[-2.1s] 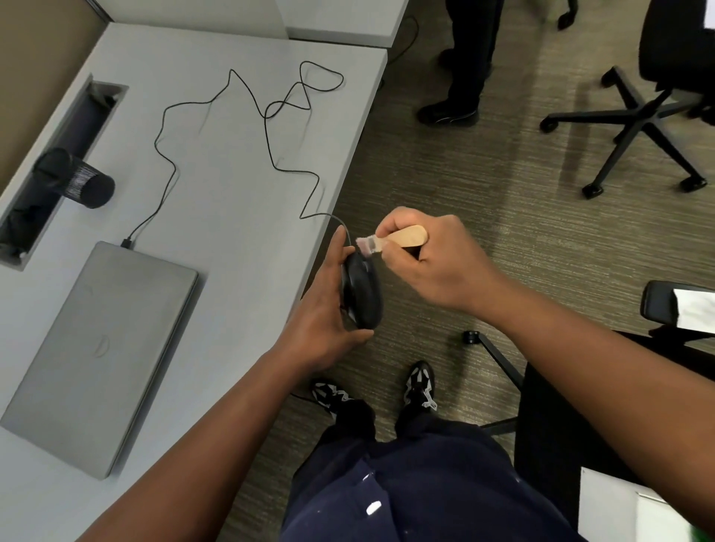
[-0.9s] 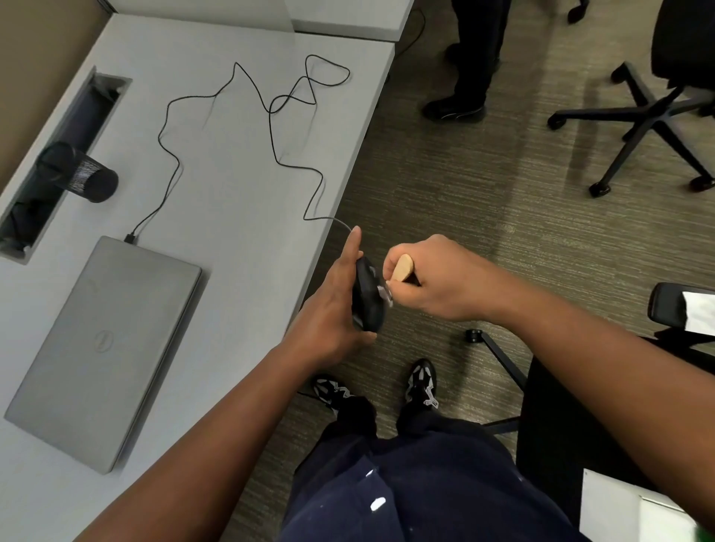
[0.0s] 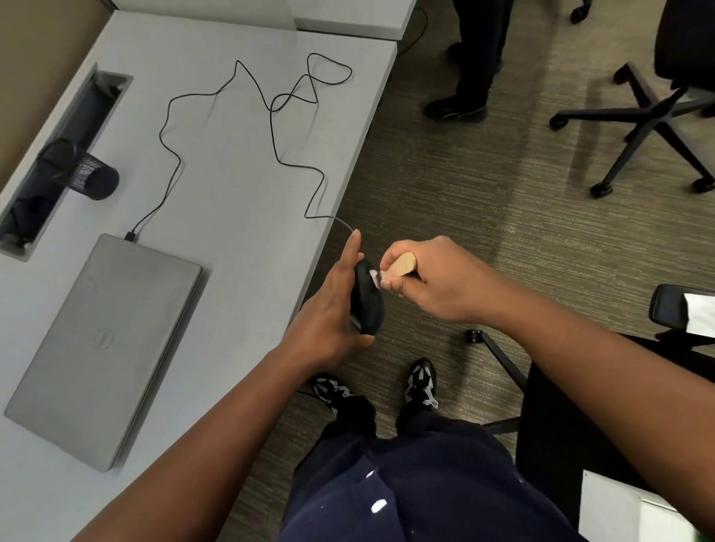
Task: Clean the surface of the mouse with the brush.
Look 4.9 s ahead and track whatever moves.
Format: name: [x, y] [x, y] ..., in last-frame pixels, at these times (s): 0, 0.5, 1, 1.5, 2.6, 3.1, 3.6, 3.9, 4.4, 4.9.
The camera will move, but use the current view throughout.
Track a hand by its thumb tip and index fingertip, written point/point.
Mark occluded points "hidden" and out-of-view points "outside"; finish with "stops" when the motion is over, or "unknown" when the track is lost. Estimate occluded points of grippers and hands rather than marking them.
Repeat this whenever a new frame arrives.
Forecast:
black wired mouse: [368, 297] [365, 290] [361, 291] [359, 291] [372, 277] [361, 267] [353, 260] [354, 255] [365, 264] [350, 258]
small wooden-handled brush: [394, 268] [402, 249] [397, 265] [398, 260] [422, 238] [435, 234] [425, 263] [427, 242] [424, 231] [422, 243]
left hand: [372, 341]/[355, 230] [374, 334]/[345, 225] [370, 334]/[349, 225] [372, 331]/[340, 221] [380, 329]/[338, 228] [372, 307]/[340, 238] [368, 298]/[333, 236] [368, 293]/[335, 232] [376, 305]/[343, 234] [370, 296]/[328, 235]
right hand: [382, 282]/[381, 281] [395, 255]/[388, 256] [393, 269]/[384, 270] [396, 263]/[385, 260] [427, 235]/[414, 235] [437, 236]/[424, 233] [429, 254]/[413, 260] [434, 234]/[418, 239] [425, 231]/[413, 227] [429, 236]/[412, 242]

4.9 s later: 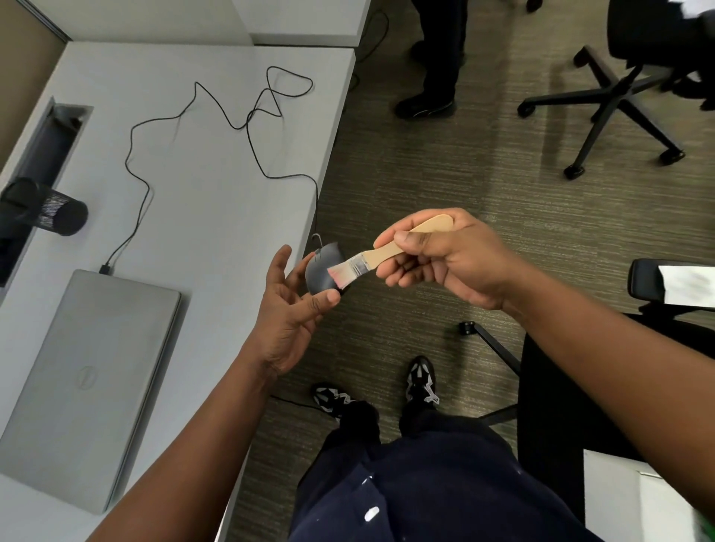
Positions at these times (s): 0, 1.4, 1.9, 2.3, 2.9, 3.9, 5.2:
black wired mouse: [325, 269] [354, 294] [349, 296] [349, 291] [354, 283] [347, 287] [334, 282]
small wooden-handled brush: [391, 249] [378, 264] [377, 258] [385, 234] [376, 258] [391, 241] [376, 252]
left hand: [347, 306]/[302, 249] [367, 337]/[316, 224] [365, 340]/[317, 224] [366, 334]/[304, 220] [369, 325]/[305, 219] [372, 330]/[310, 221] [361, 323]/[318, 224]
right hand: [397, 241]/[381, 249] [374, 268]/[366, 275] [376, 269]/[364, 274] [374, 250]/[367, 245] [364, 273]/[369, 270] [394, 248]/[382, 238] [376, 266]/[366, 255]

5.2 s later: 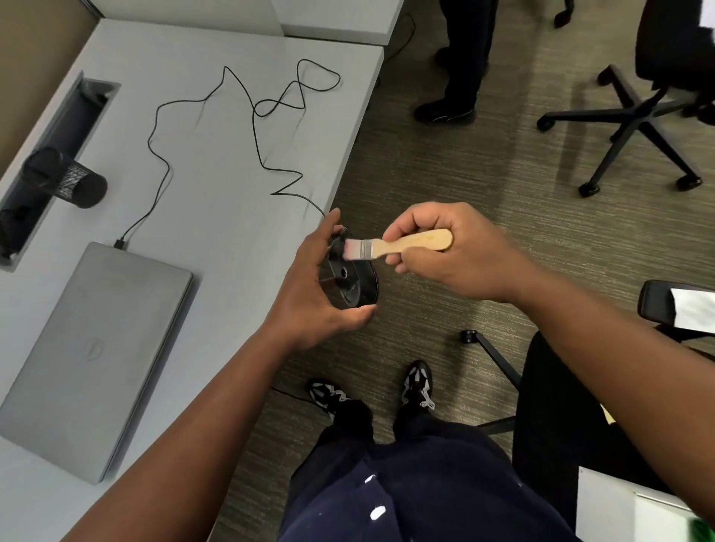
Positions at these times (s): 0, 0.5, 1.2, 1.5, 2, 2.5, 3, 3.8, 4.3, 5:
small wooden-handled brush: [398, 245] [408, 262] [413, 263] [399, 275] [390, 277] [392, 272] [399, 271] [400, 233] [400, 244] [394, 238]
left hand: [373, 316]/[339, 214] [363, 310]/[323, 212] [371, 313]/[340, 218] [371, 312]/[339, 217] [375, 313]/[341, 214] [371, 311]/[335, 217] [373, 306]/[342, 216] [377, 321]/[352, 223] [381, 319]/[350, 227] [376, 313]/[340, 228]
right hand: [396, 259]/[387, 247] [410, 276]/[397, 269] [419, 269]/[396, 277] [412, 274]/[391, 283] [390, 282]/[381, 287] [389, 279]/[383, 280] [396, 279]/[388, 280] [394, 234]/[388, 237] [392, 248]/[375, 240] [386, 249]/[371, 228]

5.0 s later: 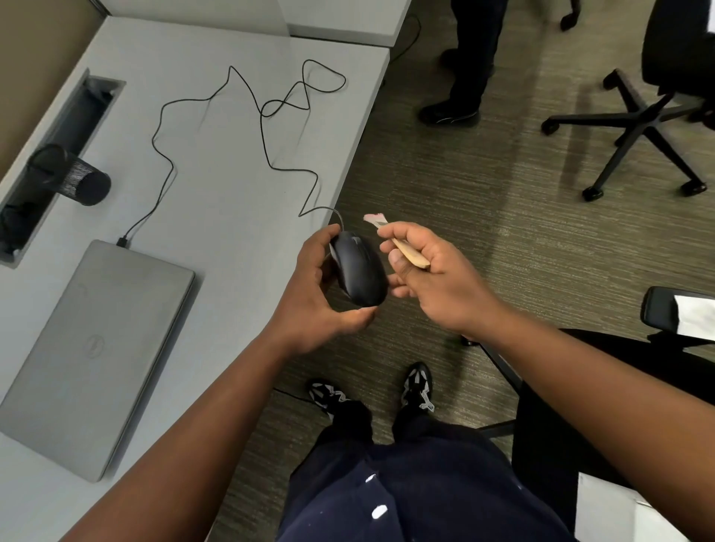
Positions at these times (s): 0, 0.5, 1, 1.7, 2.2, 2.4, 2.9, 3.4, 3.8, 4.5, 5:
black wired mouse: [359, 269] [360, 271] [355, 273] [356, 274] [355, 278] [357, 277] [356, 274] [356, 272] [351, 262] [329, 235] [288, 217]
small wooden-handled brush: [398, 241] [396, 235] [409, 227] [414, 239] [403, 254] [394, 254] [395, 252] [398, 254] [400, 227] [389, 246] [332, 187]
left hand: [378, 317]/[343, 230] [371, 322]/[327, 217] [370, 328]/[326, 223] [371, 327]/[332, 223] [369, 328]/[340, 226] [371, 329]/[340, 223] [369, 324]/[336, 219] [367, 324]/[336, 223] [369, 315]/[326, 214] [353, 277]/[289, 192] [308, 259]/[253, 172]
right hand: [390, 253]/[375, 231] [387, 244]/[376, 228] [402, 241]/[389, 228] [412, 247]/[390, 239] [405, 268]/[383, 265] [396, 266]/[375, 262] [397, 266]/[377, 260] [400, 268]/[379, 267] [395, 238]/[385, 231] [391, 258]/[377, 254] [329, 197]/[318, 192]

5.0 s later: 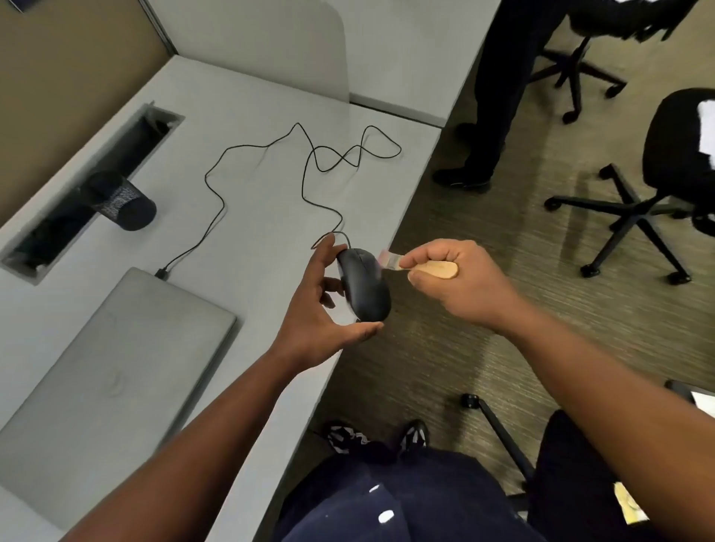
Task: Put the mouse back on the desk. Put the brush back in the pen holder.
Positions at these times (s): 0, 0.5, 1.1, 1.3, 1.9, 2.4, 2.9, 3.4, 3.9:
black wired mouse: [364, 285] [328, 255] [314, 200] stops
small wooden-handled brush: [418, 266] [359, 237] [328, 177] [321, 176] [320, 177] [298, 152] [169, 138] [102, 162] [104, 183]
left hand: [380, 329]/[337, 238] [350, 295]/[304, 224] [307, 226]/[278, 186] [296, 219]/[270, 186] [294, 218]/[270, 191] [279, 219]/[252, 191] [162, 221]/[126, 204] [133, 199]/[56, 189] [127, 203]/[70, 188]
right hand: [413, 274]/[404, 268] [315, 274]/[344, 240] [315, 220]/[319, 188] [314, 218]/[316, 188] [314, 219]/[314, 188] [299, 165]/[289, 154] [178, 139]/[180, 143] [105, 158]/[100, 161] [105, 179]/[101, 176]

